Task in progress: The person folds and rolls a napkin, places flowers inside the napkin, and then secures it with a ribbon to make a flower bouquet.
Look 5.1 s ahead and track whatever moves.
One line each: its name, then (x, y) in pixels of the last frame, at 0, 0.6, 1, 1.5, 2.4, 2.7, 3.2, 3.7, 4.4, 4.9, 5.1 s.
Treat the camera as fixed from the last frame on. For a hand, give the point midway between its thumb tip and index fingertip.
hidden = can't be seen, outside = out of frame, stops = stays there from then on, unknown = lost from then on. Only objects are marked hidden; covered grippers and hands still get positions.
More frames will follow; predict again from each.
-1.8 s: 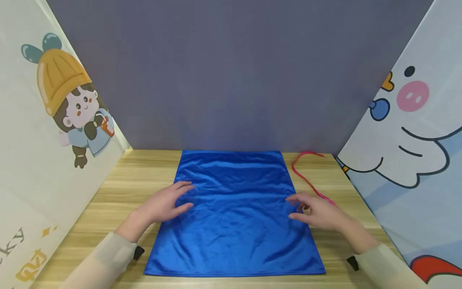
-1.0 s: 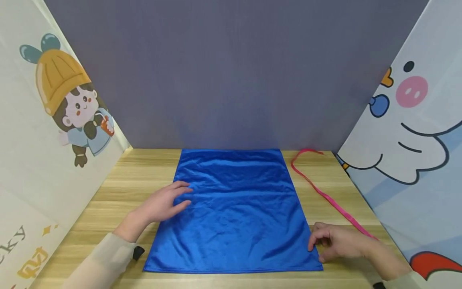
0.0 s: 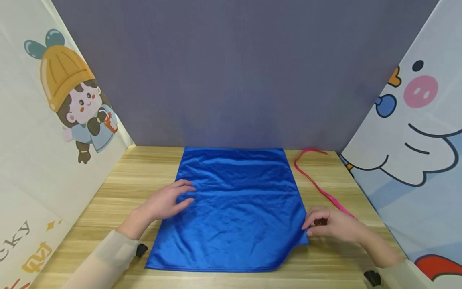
blue satin napkin: (233, 203) (230, 201) (227, 198) (225, 196) (222, 195) (220, 194) (218, 192) (213, 190) (207, 187) stops
left hand: (194, 197) (215, 212) (234, 231) (231, 234) (222, 226) (214, 220) (200, 207) (191, 205) (174, 198) (167, 192) (168, 196)
right hand: (310, 233) (294, 199) (286, 184) (279, 174) (273, 164) (264, 155) (247, 142) (237, 133) (212, 122) (202, 121) (202, 129)

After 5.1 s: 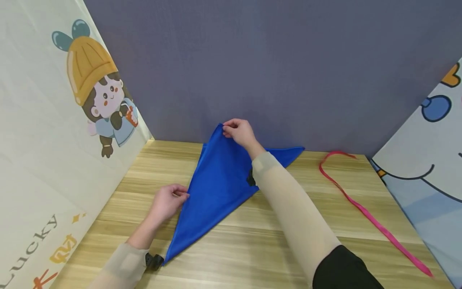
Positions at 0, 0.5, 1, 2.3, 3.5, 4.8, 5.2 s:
blue satin napkin: (223, 185) (222, 186) (222, 186) (229, 185) (235, 186) stops
left hand: (188, 195) (188, 201) (188, 200) (192, 204) (211, 210) (223, 210) (223, 210)
right hand: (224, 126) (219, 137) (217, 135) (268, 174) unknown

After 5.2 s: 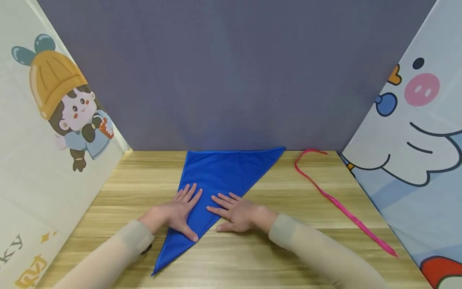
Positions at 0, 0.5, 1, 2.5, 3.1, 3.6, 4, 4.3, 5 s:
blue satin napkin: (213, 186) (213, 187) (214, 188) (224, 187) stops
right hand: (213, 221) (245, 184) (263, 168) unknown

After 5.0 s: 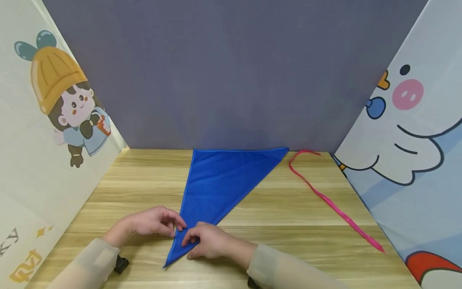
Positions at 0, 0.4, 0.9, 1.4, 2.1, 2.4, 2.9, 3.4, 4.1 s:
left hand: (179, 234) (177, 236) (178, 236) (178, 233) (184, 236) (182, 241) (181, 242) (184, 235) (188, 230)
right hand: (185, 256) (186, 248) (191, 243) (190, 244) (190, 246) (189, 249) (190, 250) (190, 248) (193, 241)

